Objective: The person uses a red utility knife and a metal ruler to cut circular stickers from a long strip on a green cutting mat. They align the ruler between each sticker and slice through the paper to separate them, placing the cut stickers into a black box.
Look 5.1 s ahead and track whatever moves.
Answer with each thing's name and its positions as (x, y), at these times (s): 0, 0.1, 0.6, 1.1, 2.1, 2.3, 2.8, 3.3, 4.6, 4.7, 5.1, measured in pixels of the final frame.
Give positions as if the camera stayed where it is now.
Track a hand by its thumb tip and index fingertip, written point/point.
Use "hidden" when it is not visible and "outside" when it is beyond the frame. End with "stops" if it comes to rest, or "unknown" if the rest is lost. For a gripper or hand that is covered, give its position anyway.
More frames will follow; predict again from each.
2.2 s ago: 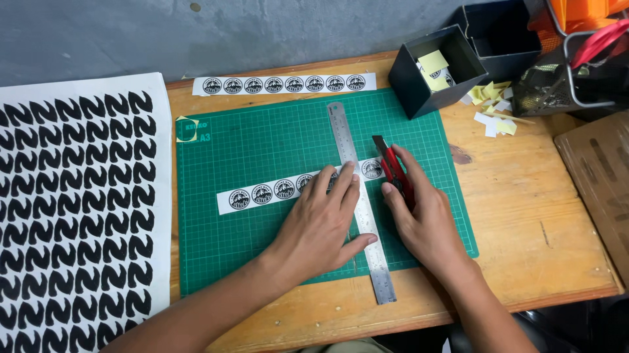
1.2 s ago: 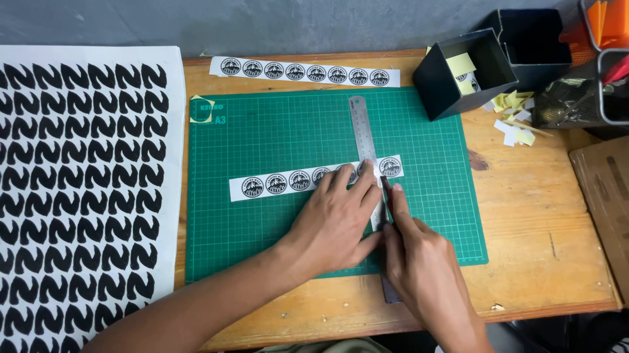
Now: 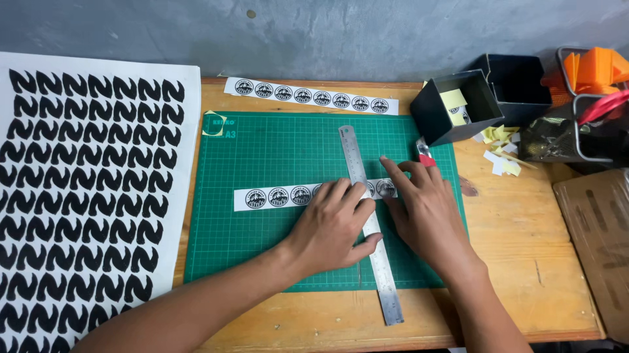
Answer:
red utility knife: (427, 162) (427, 161) (427, 161) (427, 161) (427, 161) (431, 176) (417, 169) (412, 171) (403, 179) stops
single round logo sticker: (387, 188) (387, 188) (386, 187) (413, 166) hidden hidden hidden hidden hidden hidden hidden
left hand: (377, 236)/(361, 215) (376, 234)/(362, 216) (376, 233)/(362, 216) (379, 235)/(363, 217) (384, 236)/(366, 214) (386, 235)/(369, 207) (378, 226)/(355, 161) (341, 184)/(334, 127) (380, 230)/(379, 176) (382, 231)/(380, 177) (385, 238)/(380, 193)
right hand: (391, 197)/(383, 162) (390, 198)/(382, 164) (393, 185)/(389, 146) (423, 160)/(447, 122) (443, 158)/(453, 162) (414, 193)/(441, 165) (411, 178)/(417, 172) (405, 182)/(413, 173) (396, 197)/(402, 178) stops

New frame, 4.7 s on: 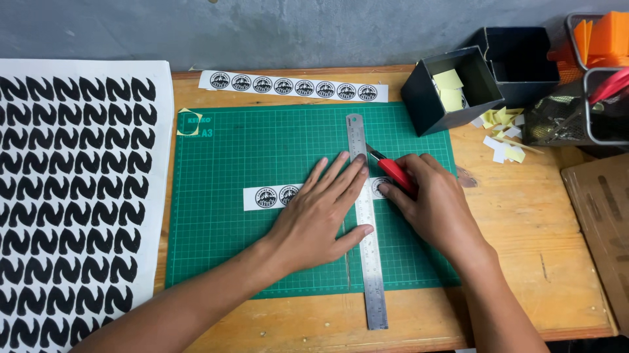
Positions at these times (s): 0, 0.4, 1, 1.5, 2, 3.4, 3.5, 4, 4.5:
red utility knife: (395, 173) (394, 173) (393, 174) (394, 174) (394, 173) (395, 173) (395, 173) (396, 172) (394, 202)
left hand: (370, 229)/(367, 171) (375, 237)/(368, 188) (374, 237)/(370, 194) (375, 236)/(371, 195) (374, 234)/(370, 192) (374, 236)/(369, 193) (374, 234)/(370, 191) (374, 235)/(367, 197) (372, 234)/(365, 198)
right hand: (387, 191)/(395, 169) (386, 192)/(394, 170) (386, 191)/(394, 171) (386, 192)/(395, 172) (386, 193)/(395, 171) (386, 191)/(396, 171) (386, 191)/(396, 171) (386, 191)/(397, 170) (387, 218)/(392, 181)

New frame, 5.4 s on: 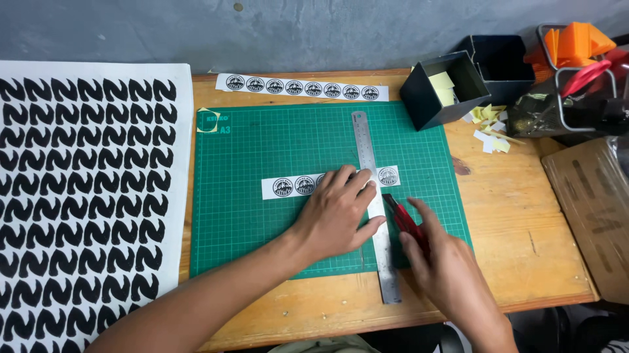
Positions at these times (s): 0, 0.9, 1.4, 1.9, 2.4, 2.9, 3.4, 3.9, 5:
red utility knife: (407, 224) (426, 141) (525, 56) (453, 111) (396, 152) (403, 139) stops
strip of round logo stickers: (316, 183) (315, 184) (315, 184) (334, 181) (350, 178) (341, 181) stops
single round logo sticker: (388, 176) (407, 161) (473, 78) hidden hidden hidden hidden hidden hidden
left hand: (384, 219)/(371, 191) (381, 221)/(367, 200) (382, 222)/(370, 195) (348, 184)/(366, 144) (370, 182)/(366, 145) (380, 211)/(371, 158) (377, 208)/(369, 158) (387, 226)/(376, 160) (386, 223)/(375, 159)
right hand: (403, 239)/(408, 199) (405, 158)/(417, 149) (488, 69)/(496, 71) (431, 125)/(443, 116) (395, 179)/(403, 162) (395, 161)/(407, 156) (394, 162)/(406, 159) stops

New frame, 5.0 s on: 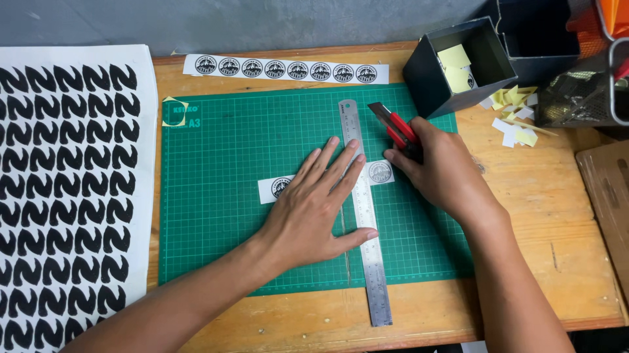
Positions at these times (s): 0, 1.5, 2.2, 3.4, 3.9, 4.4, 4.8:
red utility knife: (397, 128) (402, 125) (401, 125) (401, 126) (400, 126) (400, 127) (420, 117)
left hand: (377, 232)/(366, 156) (378, 234)/(364, 178) (377, 231)/(362, 177) (375, 232)/(361, 181) (376, 232)/(361, 179) stops
right hand: (387, 154)/(411, 153) (388, 149)/(417, 154) (386, 150)/(413, 155) (386, 158)/(411, 156) (386, 158)/(411, 156) (388, 158)/(409, 151) (407, 147)/(414, 106)

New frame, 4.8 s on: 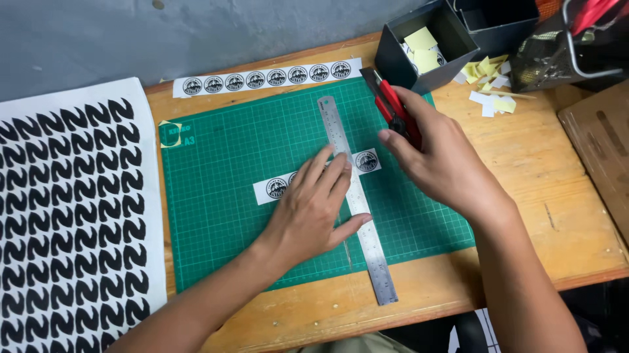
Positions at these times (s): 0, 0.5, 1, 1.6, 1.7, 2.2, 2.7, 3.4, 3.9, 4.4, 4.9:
red utility knife: (391, 104) (373, 179) (363, 193) (429, 175) (413, 180) (399, 180) (393, 177) (408, 151) (467, 90) (478, 56) (388, 108)
strip of round logo stickers: (316, 176) (313, 178) (292, 183) (283, 188) (283, 187) (280, 189) (281, 189) (267, 196) (306, 185) (322, 175) (330, 172)
single round logo sticker: hidden hidden (366, 162) (366, 162) (391, 195) (387, 196) (388, 195) (367, 182) (410, 103) (418, 44) (418, 44)
left hand: (372, 217)/(350, 168) (367, 218)/(349, 175) (364, 220)/(348, 175) (359, 212)/(347, 179) (357, 210)/(348, 178) (351, 206)/(347, 176) (352, 207)/(346, 178) (349, 195)/(348, 196) (335, 179)/(335, 176) (317, 166)/(308, 117) (312, 170)/(315, 110)
right hand: (383, 134)/(385, 94) (371, 205)/(369, 158) (369, 219)/(369, 171) (413, 198)/(429, 164) (389, 205)/(418, 154) (383, 209)/(401, 139) (385, 211)/(389, 141) (371, 182)/(395, 134) (422, 116)/(453, 76) (443, 72)/(469, 39) (378, 133)/(377, 92)

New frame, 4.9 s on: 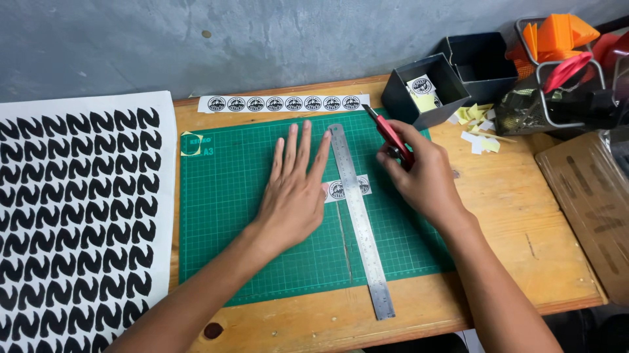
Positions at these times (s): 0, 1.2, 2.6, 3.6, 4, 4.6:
red utility knife: (391, 137) (376, 154) (401, 135) (398, 135) (405, 134) (404, 134)
left hand: (320, 186)/(328, 133) (370, 208)/(354, 153) (372, 230)/(353, 173) (371, 225)/(353, 178) (370, 227)/(354, 184) (371, 228)/(355, 184)
right hand: (381, 158)/(383, 123) (367, 179)/(366, 139) (387, 150)/(395, 119) (386, 152)/(391, 127) (392, 149)/(400, 125) (392, 150)/(400, 125)

